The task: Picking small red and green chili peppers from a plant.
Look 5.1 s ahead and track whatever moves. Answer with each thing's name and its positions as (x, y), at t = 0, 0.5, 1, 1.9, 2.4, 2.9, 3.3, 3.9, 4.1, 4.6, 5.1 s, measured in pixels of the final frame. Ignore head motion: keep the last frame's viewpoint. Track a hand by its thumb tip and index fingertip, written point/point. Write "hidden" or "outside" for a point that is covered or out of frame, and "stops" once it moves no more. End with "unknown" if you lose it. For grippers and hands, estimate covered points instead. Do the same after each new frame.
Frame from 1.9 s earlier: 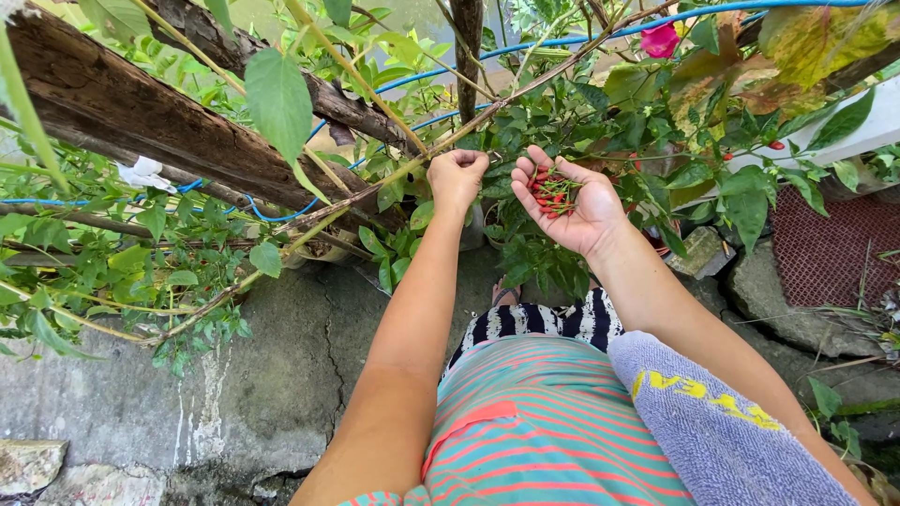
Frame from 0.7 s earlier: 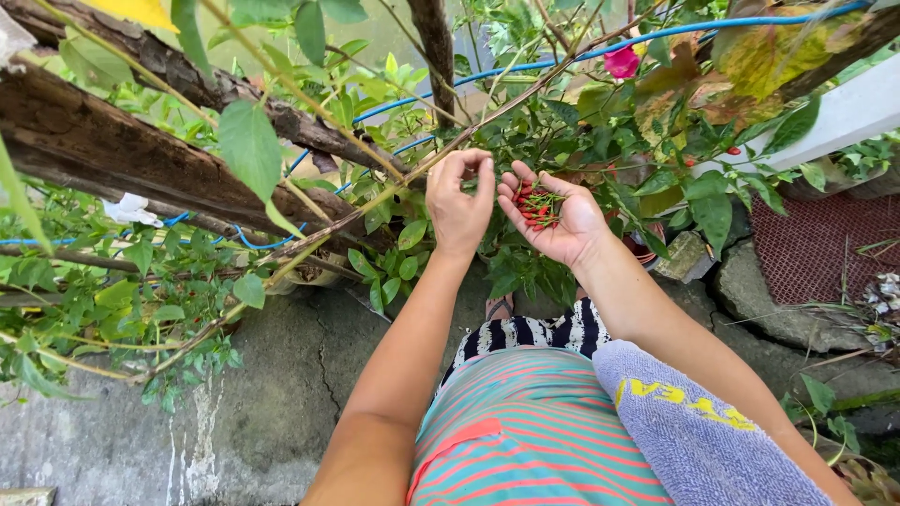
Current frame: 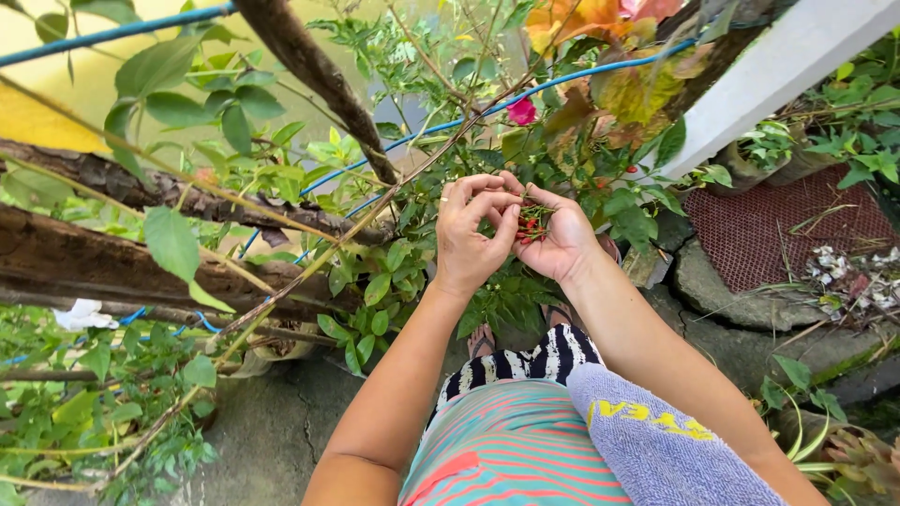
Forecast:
handful of small red and green chili peppers: (532, 222) (592, 241) (678, 253) (663, 244) (654, 233) (653, 228) (651, 215) (644, 200) stops
left hand: (513, 209)/(513, 200) (575, 154)/(577, 143) (647, 179)/(669, 153) (601, 184)/(597, 177) (603, 165)/(605, 157) (626, 164)/(618, 160) (626, 159)/(618, 158) (605, 155)/(600, 149) (616, 148)/(605, 136) (608, 146)/(601, 137) (607, 145)/(598, 137)
right hand: (532, 184)/(505, 176) (606, 206)/(580, 191) (698, 220)/(670, 202) (674, 207)/(645, 196) (666, 198)/(636, 187) (666, 195)/(636, 181) (663, 180)/(636, 168) (656, 166)/(632, 157) stops

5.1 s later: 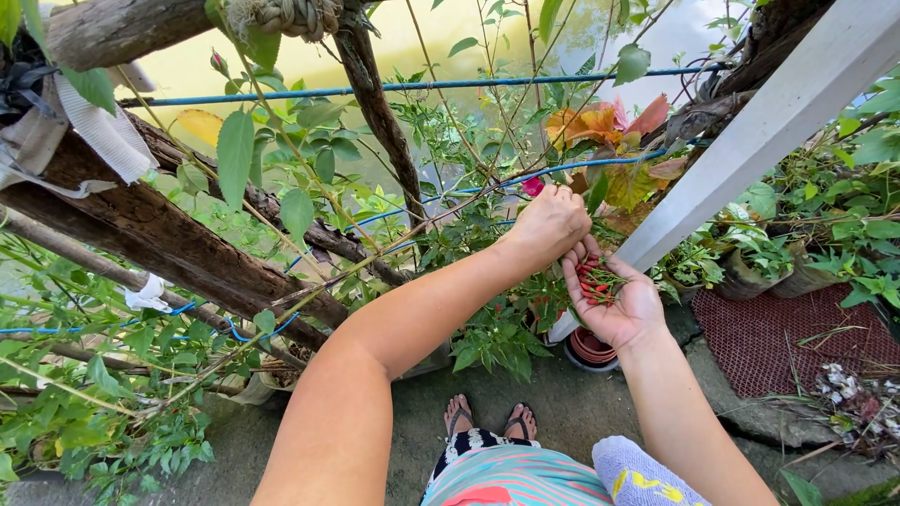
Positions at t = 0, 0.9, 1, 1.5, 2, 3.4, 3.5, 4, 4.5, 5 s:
handful of small red and green chili peppers: (598, 281) (600, 288) (599, 290) (587, 334) (573, 360) (522, 353) stops
left hand: (570, 229)/(564, 221) (574, 235)/(569, 225) (574, 235)/(570, 227) (565, 317)/(563, 307) (553, 352)/(555, 338) (452, 302)/(454, 296) (447, 304)/(447, 298) (450, 315)/(456, 305) (452, 320)/(448, 309) (459, 316)/(450, 307)
right hand: (607, 253)/(586, 238) (608, 261)/(590, 244) (609, 263)/(590, 247) (596, 303)/(572, 292) (577, 330)/(554, 321) (525, 323)/(501, 319) stops

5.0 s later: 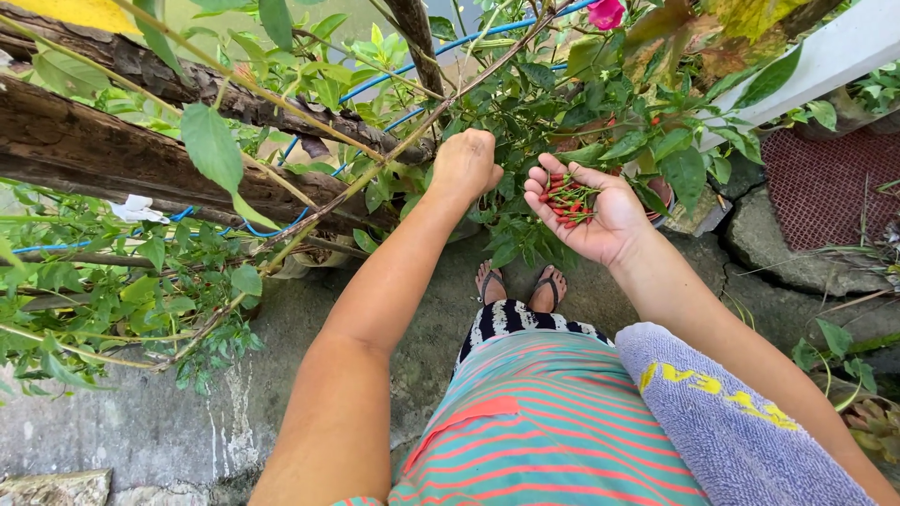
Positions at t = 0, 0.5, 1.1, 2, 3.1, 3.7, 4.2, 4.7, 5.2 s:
handful of small red and green chili peppers: (570, 200) (568, 201) (562, 200) (575, 213) (602, 202) (600, 203) (594, 205) (580, 213) (549, 232)
left hand: (489, 168)/(478, 159) (489, 153)/(481, 153) (497, 143)/(493, 140) (604, 145)/(612, 121) (642, 113)/(649, 103) (641, 118)/(651, 107) (636, 116)/(639, 108) (596, 136)/(595, 128) (542, 232)/(542, 222)
right hand: (573, 162)/(544, 158) (571, 164)/(542, 160) (566, 166)/(538, 161) (580, 175)/(558, 175) (613, 171)/(589, 171) (609, 173)/(583, 171) (604, 175)/(577, 173) (586, 180)/(566, 183) (546, 190)/(525, 194)

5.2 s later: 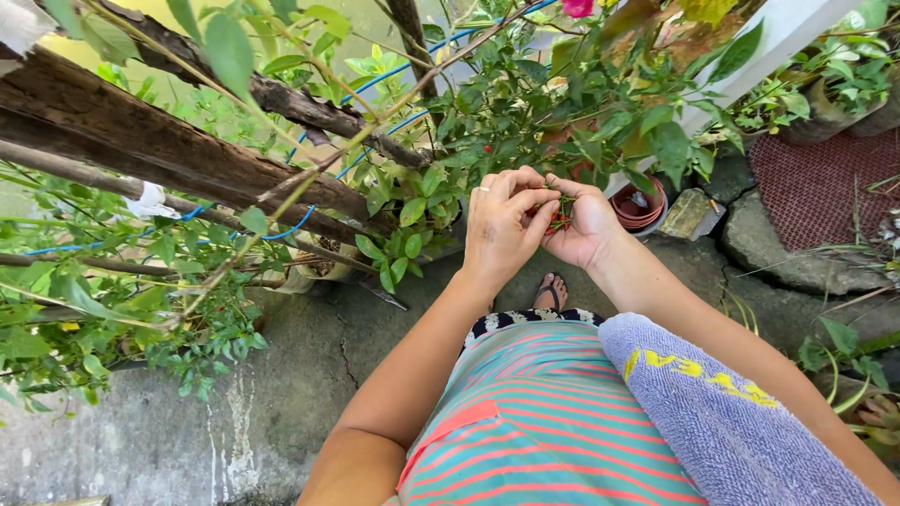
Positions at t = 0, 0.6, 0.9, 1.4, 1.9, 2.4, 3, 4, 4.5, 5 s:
handful of small red and green chili peppers: (558, 215) (533, 230) (538, 241) (548, 241) (546, 242) (549, 242) (546, 242) (542, 243) (556, 247) (571, 252)
left hand: (552, 207)/(552, 196) (503, 146)/(501, 133) (509, 147)/(510, 144) (498, 144)/(499, 147) (503, 153)/(501, 146) (504, 156)/(501, 149) (504, 155)/(501, 153) (520, 159)/(517, 156) (564, 256)/(571, 241) (563, 172)/(574, 166)
right hand: (554, 174)/(534, 179) (543, 198)/(520, 187) (548, 210)/(526, 200) (559, 212)/(536, 201) (556, 212)/(533, 202) (557, 212)/(533, 202) (555, 212)/(532, 202) (551, 213)/(528, 202) (557, 217)/(540, 216) (587, 221)/(565, 208)

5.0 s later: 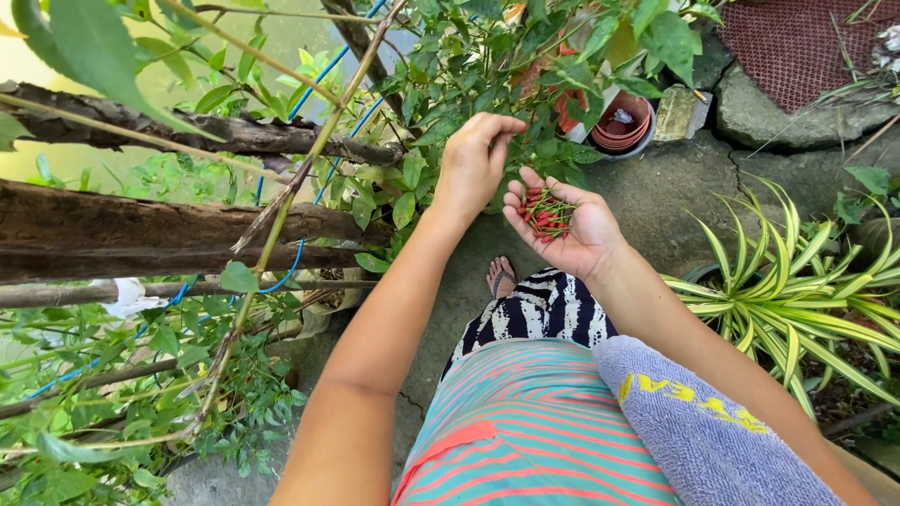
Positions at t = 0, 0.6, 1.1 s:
handful of small red and green chili peppers: (546, 214) (577, 189) (560, 194)
left hand: (508, 134)/(518, 124) (518, 138)/(518, 130) (501, 147)/(499, 133)
right hand: (552, 177)/(525, 170) (587, 158)/(562, 145) (567, 164)/(542, 153)

